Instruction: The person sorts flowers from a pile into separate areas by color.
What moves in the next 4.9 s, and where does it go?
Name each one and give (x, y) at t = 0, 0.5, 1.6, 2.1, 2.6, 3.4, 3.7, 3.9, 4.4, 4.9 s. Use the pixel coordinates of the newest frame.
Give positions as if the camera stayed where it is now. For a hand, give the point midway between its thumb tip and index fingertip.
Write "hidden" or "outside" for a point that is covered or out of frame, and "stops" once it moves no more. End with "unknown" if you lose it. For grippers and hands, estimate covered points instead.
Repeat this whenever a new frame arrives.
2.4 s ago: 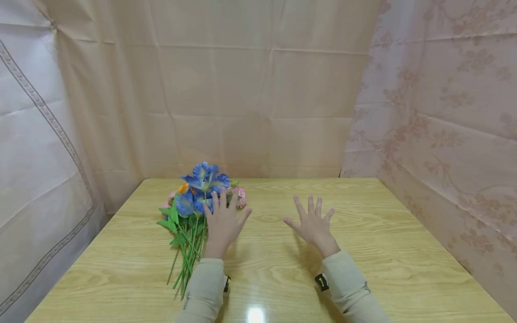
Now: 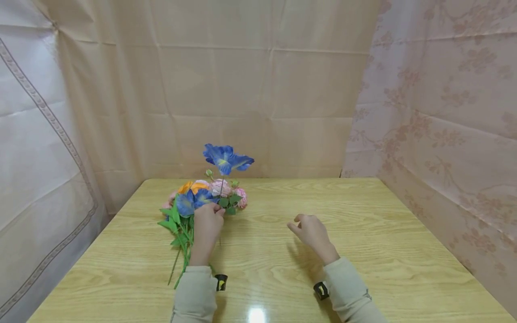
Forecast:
blue iris flower: (225, 166) (240, 162) (270, 167) (267, 168) (274, 167) (324, 163) (340, 167) (348, 171) (361, 185) (360, 188)
left hand: (225, 210) (243, 211) (270, 218) (271, 219) (273, 220) (272, 223) (272, 225) stops
right hand: (292, 223) (288, 225) (265, 241) (267, 239) (278, 234) (336, 225) (354, 224) (363, 226) (376, 224) (377, 225)

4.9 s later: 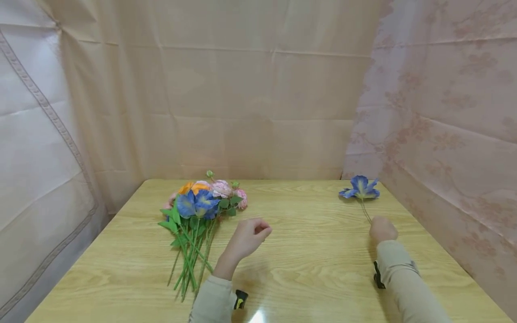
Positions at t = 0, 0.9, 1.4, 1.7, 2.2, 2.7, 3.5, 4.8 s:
pink peony stem: (228, 205) (228, 205) (228, 205) (228, 205) (228, 205) (228, 205) (228, 205) (234, 174)
left hand: (272, 230) (271, 231) (267, 230) (257, 228) (225, 228) (213, 232) (212, 236) (230, 217)
right hand: (377, 228) (369, 225) (349, 222) (340, 224) (331, 224) (328, 226) (326, 229) (319, 232)

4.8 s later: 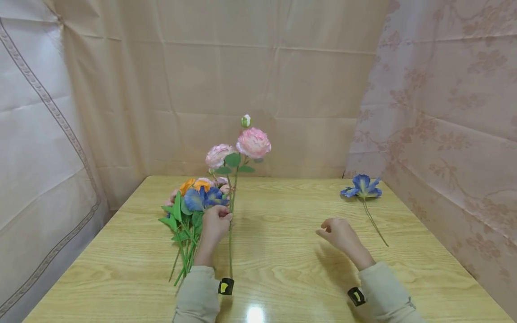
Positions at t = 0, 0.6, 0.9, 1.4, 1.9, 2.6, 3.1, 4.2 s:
pink peony stem: (236, 172) (265, 175) (275, 178) (278, 180) (280, 181) (290, 179) (315, 188) (319, 206)
left hand: (232, 215) (262, 219) (274, 225) (280, 227) (282, 226) (280, 226) (279, 228) (282, 232)
right hand: (320, 231) (294, 241) (279, 255) (278, 258) (280, 258) (299, 243) (322, 246) (323, 248)

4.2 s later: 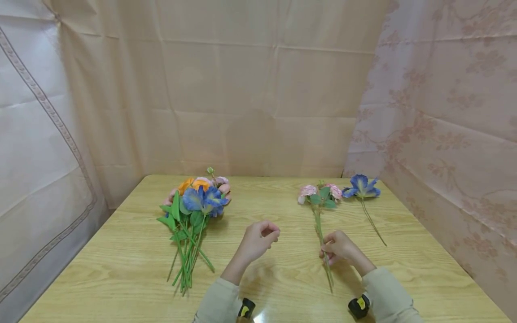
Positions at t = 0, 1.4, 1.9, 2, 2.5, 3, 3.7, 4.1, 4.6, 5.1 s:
pink tulip: hidden (177, 213) (177, 213) (177, 213) (176, 218) (177, 218) (176, 213) (174, 200) (184, 187) (211, 188)
left hand: (281, 232) (251, 222) (197, 224) (193, 228) (190, 239) (190, 239) (187, 240) (186, 232) (196, 217) (223, 218)
right hand: (321, 247) (320, 239) (316, 239) (316, 239) (315, 242) (314, 244) (313, 246) (311, 247) (308, 246) (298, 247)

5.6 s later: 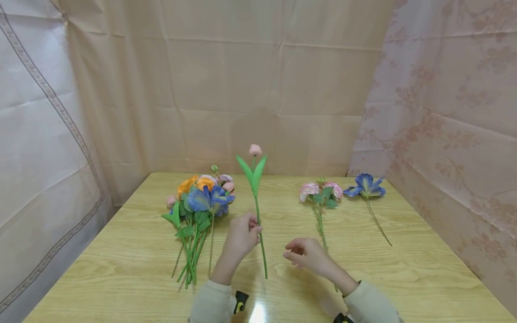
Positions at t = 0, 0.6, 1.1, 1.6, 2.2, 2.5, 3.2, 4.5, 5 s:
pink tulip: (255, 192) (271, 199) (267, 201) (270, 205) (277, 209) (275, 210) (268, 213) stops
left hand: (261, 227) (276, 235) (274, 231) (273, 235) (273, 239) (273, 240) (260, 234) (213, 238) (219, 230)
right hand: (285, 251) (272, 265) (273, 260) (279, 253) (283, 246) (283, 247) (279, 253) (274, 257) (274, 255)

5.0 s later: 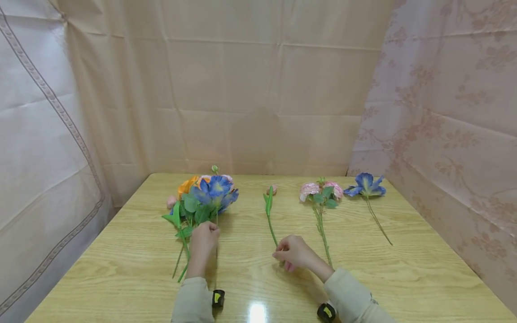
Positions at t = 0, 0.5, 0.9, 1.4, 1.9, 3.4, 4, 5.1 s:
blue iris flower: (217, 195) (240, 186) (262, 191) (266, 193) (267, 188) (367, 179) (364, 185) (361, 187)
left hand: (219, 230) (246, 229) (266, 235) (271, 236) (271, 236) (270, 238) (271, 241) (238, 231)
right hand: (275, 255) (269, 254) (262, 257) (264, 260) (269, 256) (370, 222) (371, 230) (351, 223)

